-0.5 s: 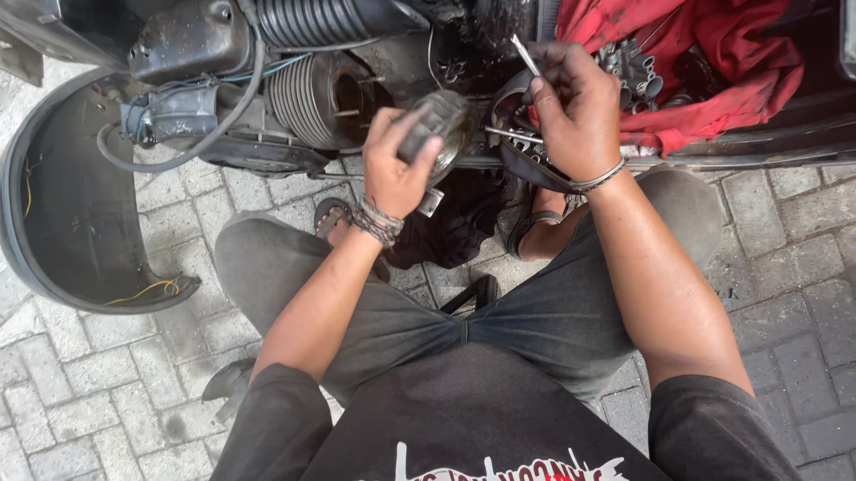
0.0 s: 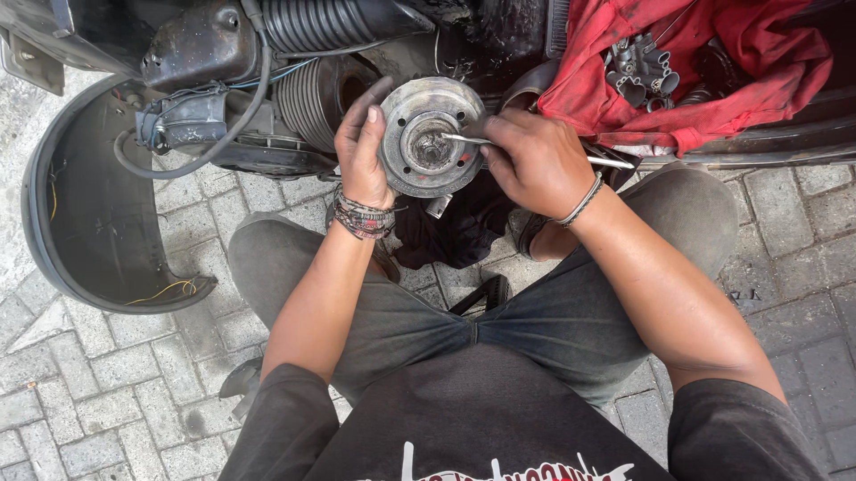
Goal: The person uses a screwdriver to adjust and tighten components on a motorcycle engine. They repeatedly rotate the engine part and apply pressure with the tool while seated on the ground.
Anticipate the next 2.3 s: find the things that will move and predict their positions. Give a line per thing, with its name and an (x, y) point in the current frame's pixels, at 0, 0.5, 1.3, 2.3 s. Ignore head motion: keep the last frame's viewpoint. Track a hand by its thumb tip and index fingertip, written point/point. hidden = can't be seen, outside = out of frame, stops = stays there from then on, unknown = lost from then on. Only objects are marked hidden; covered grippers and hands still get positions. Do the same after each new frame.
round finned metal cylinder head: (431, 136) (454, 130) stops
thin metal screwdriver: (471, 139) (470, 162) (461, 157) (480, 158)
left hand: (378, 109)/(386, 84) (418, 108)/(416, 85) (428, 109)/(420, 87) (440, 124)/(427, 115)
right hand: (489, 149)/(469, 127) (489, 168)/(469, 161) (473, 166)/(454, 155) (489, 166)/(472, 154)

